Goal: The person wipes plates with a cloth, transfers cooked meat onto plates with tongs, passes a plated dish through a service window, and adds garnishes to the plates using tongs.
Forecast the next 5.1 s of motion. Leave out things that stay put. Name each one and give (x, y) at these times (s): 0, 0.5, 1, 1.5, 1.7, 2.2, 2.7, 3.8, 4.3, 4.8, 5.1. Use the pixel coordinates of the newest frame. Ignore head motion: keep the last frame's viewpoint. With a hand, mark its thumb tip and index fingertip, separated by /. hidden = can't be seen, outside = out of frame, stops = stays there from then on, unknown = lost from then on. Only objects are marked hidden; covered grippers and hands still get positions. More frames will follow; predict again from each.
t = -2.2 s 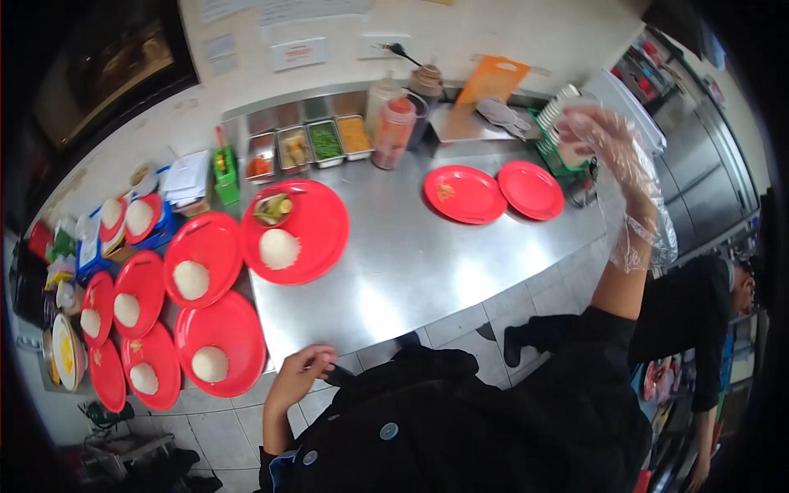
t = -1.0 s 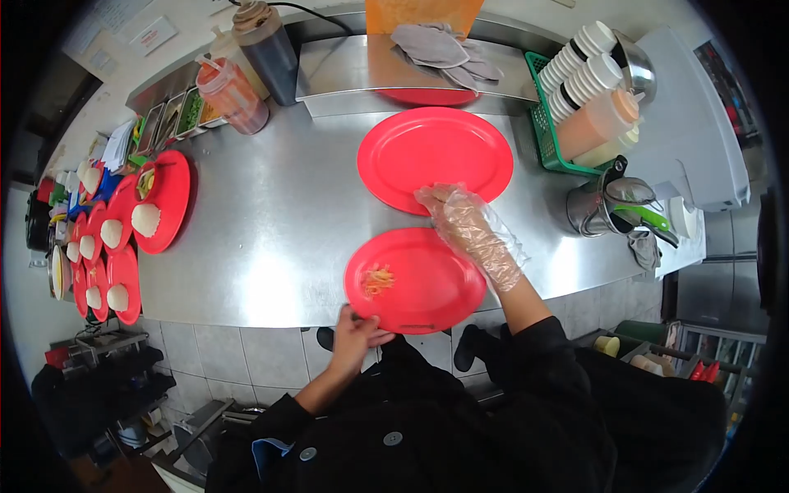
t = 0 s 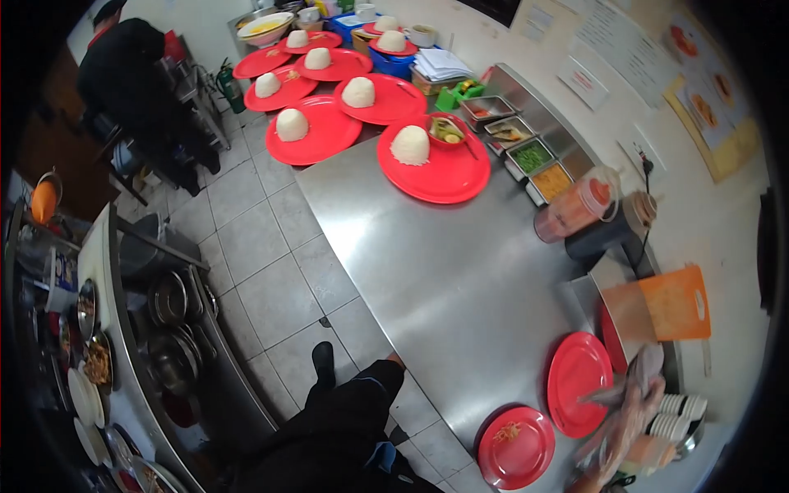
grey cloth: (635, 382) (531, 384) (239, 328) (361, 320) (352, 304) (377, 329) (362, 324) (444, 378) (235, 351) (389, 357) (522, 297)
large round red plate: hidden (366, 316) (212, 284) (304, 257) (312, 219) (331, 203) (336, 199) stops
large round red plate: hidden hidden hidden hidden hidden hidden hidden (381, 329) (250, 306) (376, 299) (440, 290)
left hand: (409, 328)/(407, 323) (343, 302)/(336, 300) (164, 289)/(180, 278) (235, 241)/(254, 236) (265, 227)/(267, 210) (282, 209)/(284, 193) (288, 204)/(288, 193) (361, 298)/(358, 288) (186, 310)/(201, 296) (300, 280)/(314, 270) (397, 316)/(392, 304)
right hand: (637, 382)/(648, 375) (528, 405)/(560, 372) (245, 319)/(227, 290) (350, 270)/(380, 254) (352, 259)/(386, 249) (367, 318)/(393, 299) (352, 319)/(378, 297) (439, 379)/(471, 361) (253, 364)/(229, 339) (379, 388)/(378, 359) (517, 307)/(523, 263)

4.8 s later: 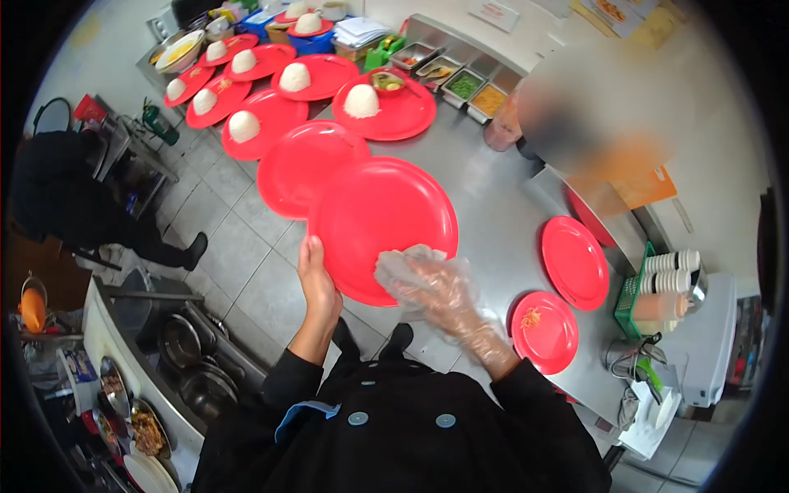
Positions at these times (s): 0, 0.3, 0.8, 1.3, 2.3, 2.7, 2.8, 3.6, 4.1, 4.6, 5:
grey cloth: (411, 274) (496, 193) (514, 164) (527, 245) (447, 282) (413, 292) (375, 293) (372, 250) (505, 230) (482, 352) (428, 354)
large round red plate: (382, 230) (426, 211) (438, 189) (462, 170) stops
large round red plate: hidden hidden hidden hidden hidden (355, 265) (311, 279) (289, 241) (350, 258) (375, 317) (412, 273)
left hand: (316, 238)/(322, 227) (402, 243)/(393, 237) (427, 221)/(423, 222) (465, 218)/(467, 229) (442, 247)/(435, 239) (335, 268)/(325, 257) (277, 295)/(276, 285) (213, 273)/(226, 236) (249, 239)/(256, 217) (336, 236)/(346, 231) (364, 288)/(361, 275)
right hand: (413, 304)/(403, 276) (495, 203)/(487, 167) (512, 153)/(518, 114) (533, 243)/(548, 210) (438, 316)/(448, 281) (419, 311)/(414, 280) (374, 311)/(373, 276) (355, 271)/(343, 242) (449, 248)/(471, 208) (448, 312)/(443, 291) (429, 304)/(416, 296)

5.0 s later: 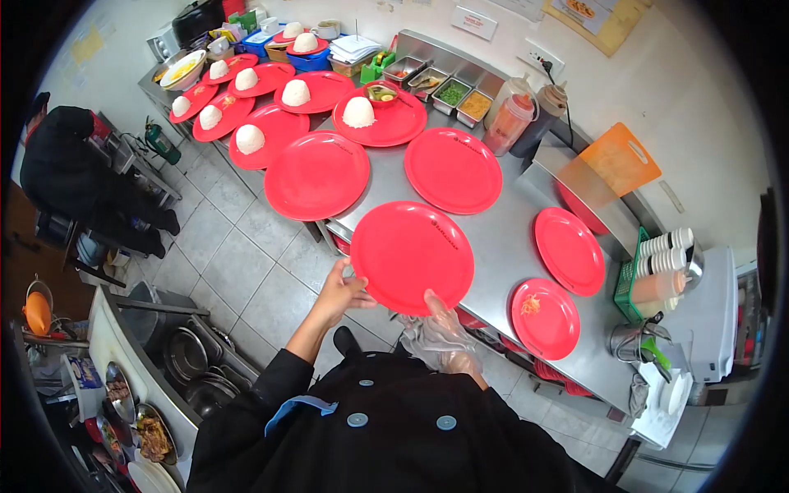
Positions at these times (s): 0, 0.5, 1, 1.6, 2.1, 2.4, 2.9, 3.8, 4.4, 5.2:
oval red plate: (568, 251) (568, 251) (568, 251) (568, 251) (568, 251) (568, 251) (568, 251) (568, 251) (568, 251) (580, 263)
grey cloth: (432, 340) (440, 345) (526, 374) (536, 379) (506, 394) (509, 387) (452, 356) (417, 320) (572, 347) hidden
large round red plate: (412, 259) (410, 238) (425, 239) stops
large round red plate: hidden hidden hidden hidden hidden hidden (344, 288) (310, 318) (505, 315) (534, 274)
left hand: (368, 276)/(365, 267) (367, 266)/(359, 251) (449, 257)/(452, 245) (424, 181)/(409, 171) (397, 290)/(389, 286) (396, 289)/(387, 284) (305, 293)/(296, 290) (235, 303)/(249, 276) (443, 314)/(443, 298) (494, 302)/(491, 313)
right hand: (430, 291)/(418, 286) (459, 312)/(430, 319) (550, 349)/(530, 344) (556, 359)/(544, 352) (513, 381)/(506, 376) (501, 386)/(506, 368) (447, 353)/(446, 336) (405, 345)/(397, 323) (593, 335)/(590, 328) (608, 288)/(612, 285)

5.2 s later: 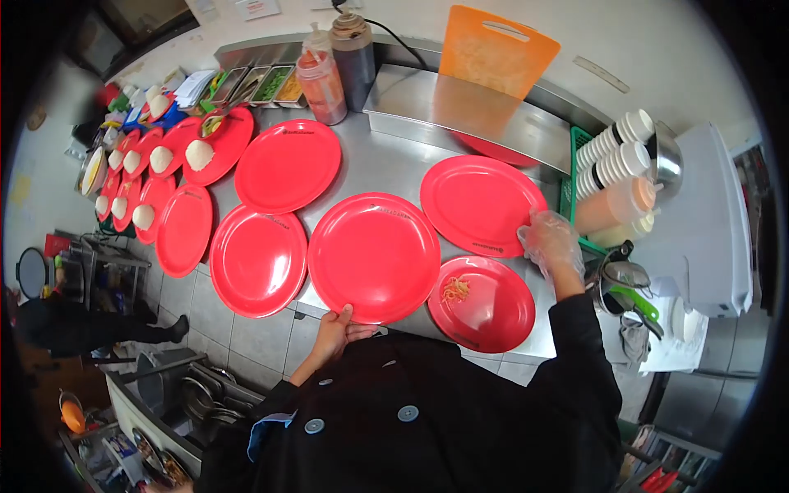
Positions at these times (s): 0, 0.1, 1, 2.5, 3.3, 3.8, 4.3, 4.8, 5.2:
left hand: (346, 300)/(358, 309) (348, 300)/(356, 315) (236, 367)/(250, 385) (183, 463)/(188, 459) (192, 476)/(192, 472) stops
right hand: (530, 230)/(538, 223) (532, 233)/(540, 227) (302, 187)/(266, 176) (118, 407)/(117, 411) (117, 479)/(116, 478) (118, 481)/(117, 479) (116, 476)/(114, 475) (124, 483)/(123, 484) (109, 481)/(107, 480)

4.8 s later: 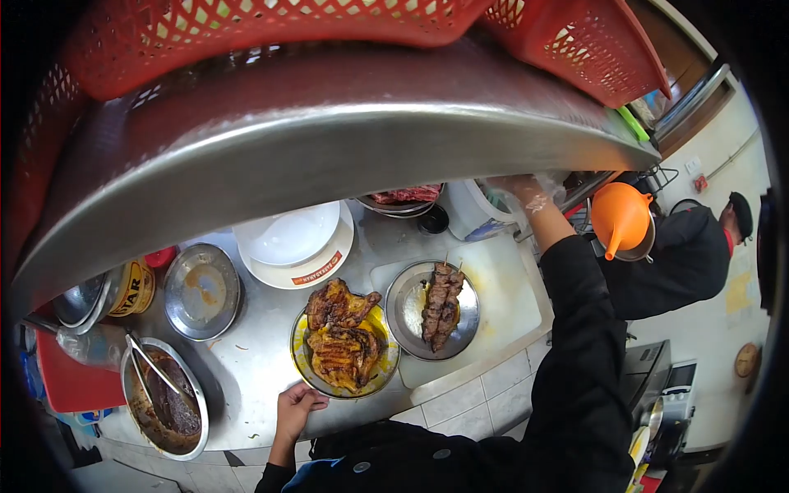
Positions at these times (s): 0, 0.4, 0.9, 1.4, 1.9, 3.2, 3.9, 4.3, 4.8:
round metal dish with yellow oil: (345, 345) (345, 349) (347, 352) (345, 354) (363, 382) outside outside outside outside
metal tongs: hidden hidden (538, 223) (526, 204) (532, 325) hidden outside hidden hidden
grilled chicken piece: (339, 304) (339, 304) (339, 304) (339, 304) (380, 323) hidden outside outside hidden
grilled chicken piece: (343, 354) (343, 354) (343, 354) (343, 354) (354, 382) outside outside outside outside
left hand: (312, 395)/(320, 389) (312, 392)/(321, 392) (317, 387)/(324, 391) (311, 382)/(318, 383) (305, 396)/(311, 395) outside outside outside outside
right hand: (480, 160)/(482, 144) (527, 142)/(534, 132) (576, 262)/(582, 258) (510, 235)/(523, 236) (512, 373)/(525, 333) unknown

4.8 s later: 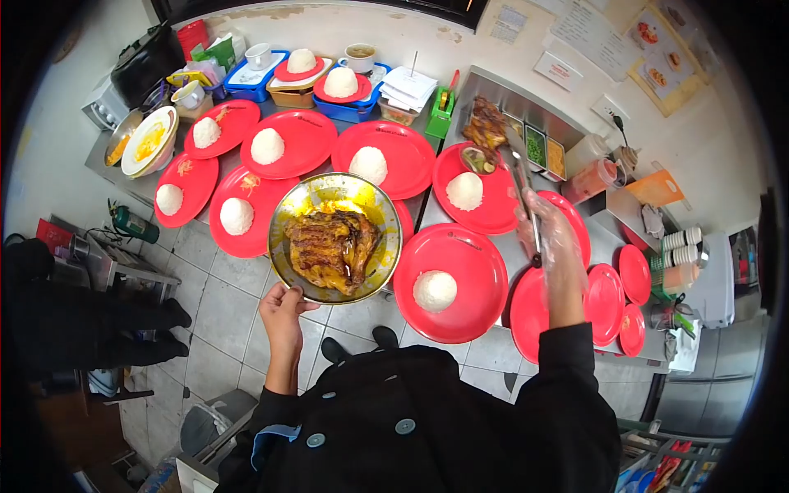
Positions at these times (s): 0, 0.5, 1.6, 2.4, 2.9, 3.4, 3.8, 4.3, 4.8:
round metal dish with yellow oil: (335, 238) (353, 246) (354, 234) (374, 206) (300, 205) (266, 231) (280, 232) (293, 252) (282, 206)
metal tongs: (523, 185) (532, 220) (437, 229) (459, 180) (450, 164) (421, 194) (343, 236) (337, 260) (340, 206)
grilled chicken piece: (486, 127) (506, 192) (503, 192) (503, 192) (503, 192) (503, 192) (503, 192) (503, 192) hidden
grilled chicken piece: (330, 248) (348, 255) (358, 234) (385, 169) (406, 138) (385, 160) stops
grilled chicken piece: hidden hidden hidden (373, 210) (299, 210) (267, 235) (280, 235) (278, 266) (275, 201)
left hand: (296, 286)/(302, 287) (312, 293)/(316, 299) (323, 281)/(331, 278) (338, 246)/(345, 246) (275, 253)/(282, 252) (245, 280)/(249, 283) (252, 276)/(259, 273) (260, 283)/(265, 284) (251, 238)/(258, 241)
right hand: (533, 192)/(516, 196) (538, 234)/(534, 239) (470, 263)/(473, 239) (483, 214)/(482, 205) (448, 178)/(451, 188) (420, 196)/(423, 202) (372, 261)/(383, 248) (366, 279)/(371, 269) (379, 235)/(385, 220)

